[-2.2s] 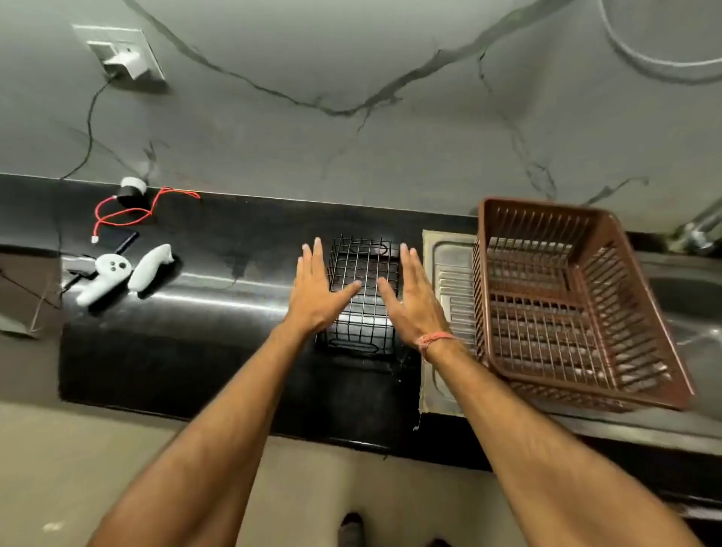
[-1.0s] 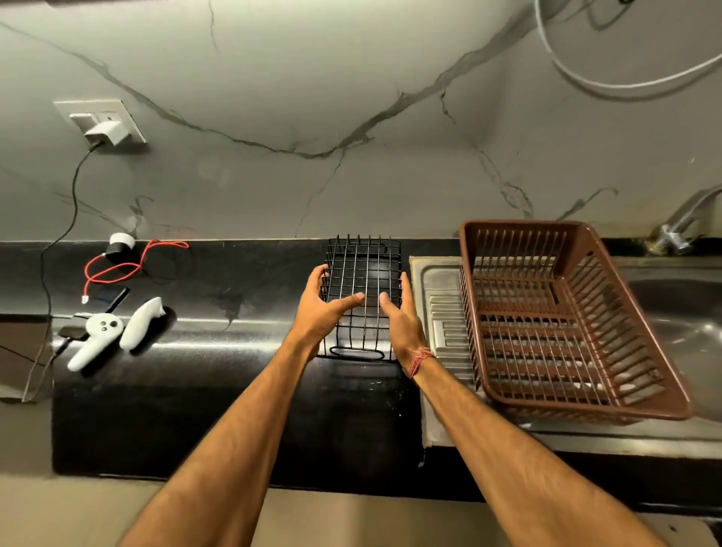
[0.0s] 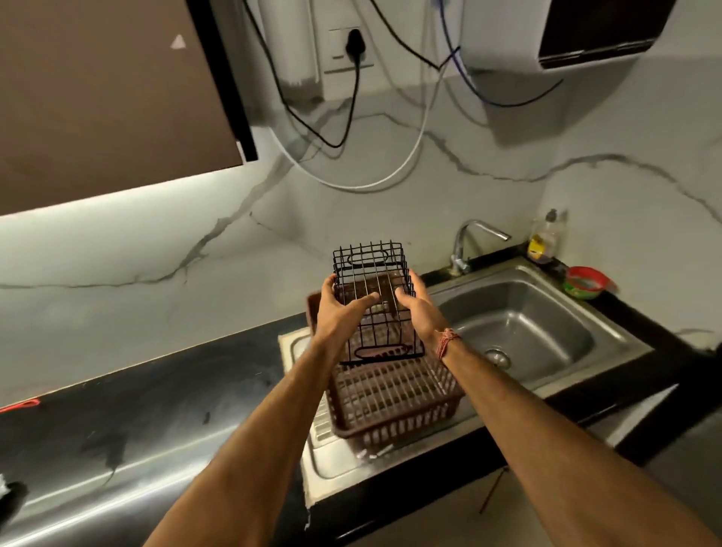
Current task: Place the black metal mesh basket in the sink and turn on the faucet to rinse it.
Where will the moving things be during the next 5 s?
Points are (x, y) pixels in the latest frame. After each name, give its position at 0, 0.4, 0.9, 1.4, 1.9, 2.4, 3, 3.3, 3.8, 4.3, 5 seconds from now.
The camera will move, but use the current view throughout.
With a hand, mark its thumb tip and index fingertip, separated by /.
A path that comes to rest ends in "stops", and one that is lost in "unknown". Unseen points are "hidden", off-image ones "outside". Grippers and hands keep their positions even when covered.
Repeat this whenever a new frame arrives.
black wire mesh basket: (376, 302) (461, 289) (494, 283) (503, 305) (503, 334) (498, 348) stops
left hand: (381, 295)/(340, 275) (474, 277)/(418, 262) (501, 270)/(455, 264) (513, 300)/(470, 294) (514, 330)/(478, 322) (513, 352)/(478, 338) (503, 323)/(472, 307) (496, 270)/(480, 251) (482, 283)/(473, 252) (465, 293)/(459, 264) (486, 322)/(452, 318)
right hand: (396, 285)/(410, 267) (481, 276)/(490, 258) (513, 270)/(515, 254) (519, 297)/(514, 280) (518, 330)/(513, 310) (517, 350)/(508, 328) (507, 314)/(504, 293) (502, 254)/(499, 236) (497, 255)/(492, 239) (498, 264)/(491, 251) (487, 272)/(481, 270)

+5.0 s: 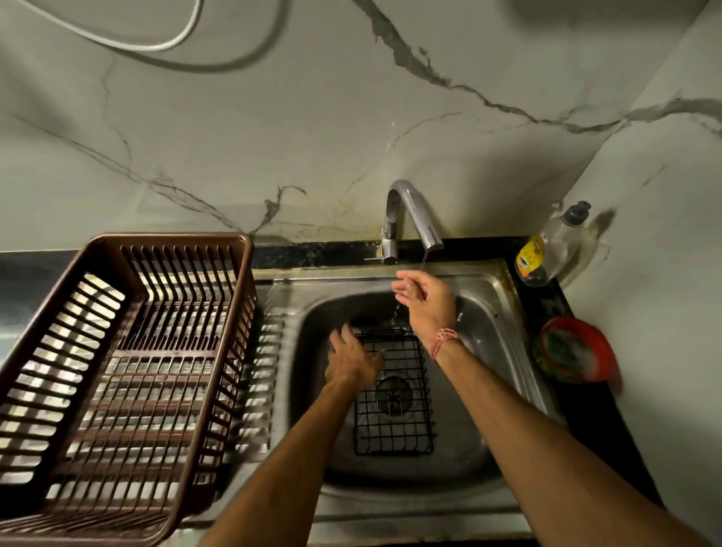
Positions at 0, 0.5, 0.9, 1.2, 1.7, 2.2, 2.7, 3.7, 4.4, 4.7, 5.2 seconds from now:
black wire mesh basket: (391, 391) (397, 395) (402, 368) (410, 345) (399, 352) (394, 356) (426, 333) (404, 345) (406, 333) (399, 344) (398, 340)
left hand: (384, 352)/(344, 324) (389, 380)/(372, 368) (392, 368)/(379, 361) (396, 331)/(387, 333) (382, 316)/(380, 316) (384, 328)/(379, 332) (405, 336)/(401, 334) (400, 272)/(411, 286) (394, 260)/(399, 267) (380, 256)/(393, 276) (375, 250)/(375, 284)
right hand: (407, 282)/(399, 275) (418, 311)/(405, 297) (414, 314)/(407, 299) (411, 294)/(417, 266) (425, 283)/(431, 269) (399, 259)/(398, 253) (398, 255)/(423, 278) (421, 262)/(409, 254) (457, 281)/(446, 264) (428, 295)/(425, 265) (429, 292)/(431, 264)

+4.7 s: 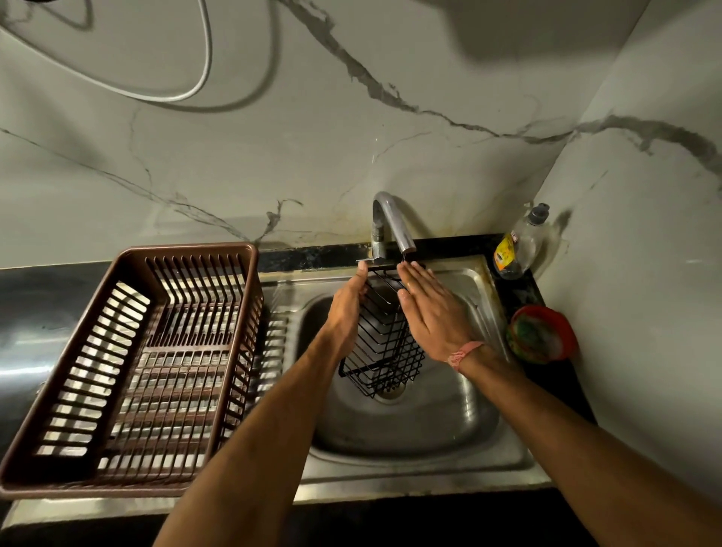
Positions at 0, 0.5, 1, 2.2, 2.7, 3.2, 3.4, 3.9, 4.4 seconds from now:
black wire mesh basket: (384, 333) (382, 329) (379, 324) (383, 318) (381, 322) (377, 324) (388, 318) (392, 310) (389, 310)
left hand: (363, 260)/(378, 275) (358, 255)/(363, 283) (349, 259)/(356, 286) (377, 281)/(376, 306) (382, 279)/(381, 308) (383, 287)/(387, 313) (376, 291)/(362, 313) (377, 274)/(374, 294) (366, 267)/(353, 295)
right hand: (404, 291)/(404, 265) (406, 288)/(409, 264) (413, 270)/(412, 257) (399, 258)/(398, 252) (395, 307)/(399, 270) (394, 280)/(404, 288) (408, 273)/(414, 285) (379, 301)/(384, 269) (388, 308)/(393, 275)

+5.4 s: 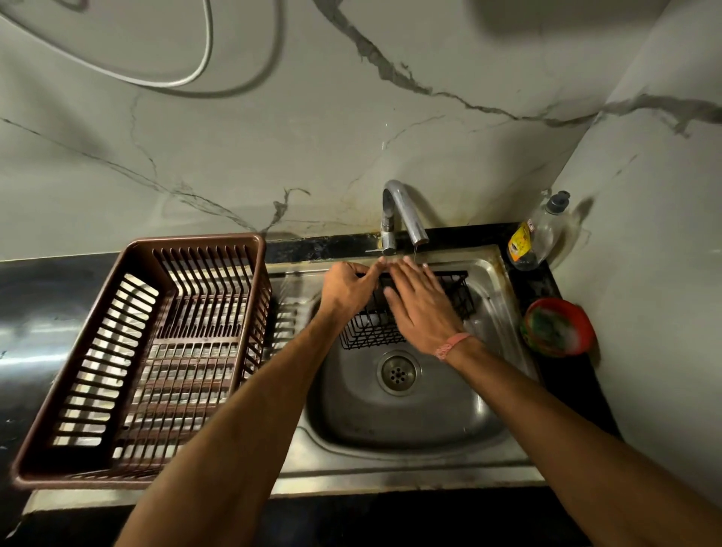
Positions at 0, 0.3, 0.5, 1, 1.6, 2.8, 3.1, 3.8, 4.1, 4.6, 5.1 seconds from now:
black wire mesh basket: (400, 308) (407, 317) (403, 312) (401, 326) (398, 319) (396, 321) (392, 318) (406, 312) (396, 306) (389, 305) (390, 300)
left hand: (381, 259)/(374, 290) (372, 248)/(377, 289) (357, 259)/(359, 294) (374, 260)/(378, 289) (385, 254)/(382, 286) (369, 250)/(377, 286) (375, 248)/(387, 284) (384, 265)/(377, 293) (376, 266)/(356, 297) (362, 254)/(350, 291) (372, 250)/(359, 288)
right hand: (390, 288)/(393, 263) (389, 259)/(387, 280) (417, 251)/(407, 263) (383, 278)/(380, 258) (395, 269)/(398, 276) (423, 271)/(423, 255) (409, 271)/(401, 248) (426, 245)/(430, 258) (419, 256)/(419, 250) (411, 266)/(418, 241) (402, 272)/(409, 245)

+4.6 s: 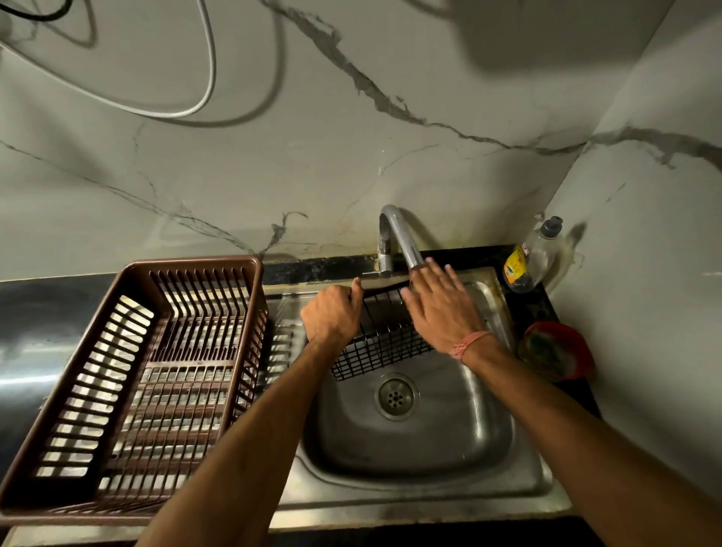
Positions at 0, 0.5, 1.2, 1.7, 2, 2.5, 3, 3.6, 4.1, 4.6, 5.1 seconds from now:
black wire mesh basket: (386, 328) (387, 324) (394, 326) (399, 322) (395, 329) (400, 332) (399, 344) (388, 335) (401, 329) (393, 323) (392, 322)
left hand: (359, 278)/(347, 314) (369, 274)/(355, 311) (380, 273)/(366, 310) (357, 266)/(363, 308) (358, 274)/(366, 301) (384, 268)/(380, 303) (367, 278)/(367, 304) (371, 265)/(368, 301) (381, 267)/(387, 306) (347, 275)/(347, 311) (361, 275)/(358, 312)
right hand: (407, 290)/(414, 265) (398, 296)/(406, 268) (386, 297)/(387, 292) (425, 278)/(415, 293) (399, 275)/(389, 271) (396, 279)/(400, 288) (415, 274)/(414, 286) (410, 285)/(417, 267) (424, 259)/(423, 285) (434, 266)/(429, 254) (376, 323)/(382, 288)

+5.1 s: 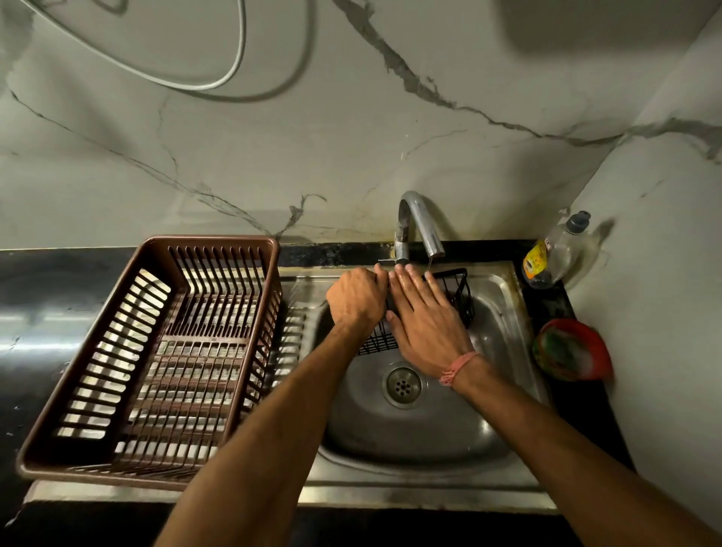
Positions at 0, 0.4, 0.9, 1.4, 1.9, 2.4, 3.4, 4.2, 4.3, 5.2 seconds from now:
black wire mesh basket: (406, 310) (396, 308) (409, 303) (404, 309) (391, 304) (396, 308) (407, 325) (388, 327) (395, 324) (402, 313)
left hand: (378, 261)/(372, 298) (377, 257)/(369, 293) (401, 256)/(386, 288) (376, 257)/(370, 279) (361, 253)/(353, 277) (384, 252)/(374, 278) (390, 263)/(378, 278) (386, 257)/(382, 277) (384, 255)/(392, 278) (356, 274)/(354, 300)
right hand: (391, 310)/(398, 275) (410, 292)/(426, 261) (423, 259)/(432, 279) (412, 274)/(410, 273) (430, 290)/(441, 271) (418, 284)/(428, 264) (446, 252)/(426, 265) (393, 285)/(397, 260) (405, 271)/(401, 276) (462, 253)/(439, 262)

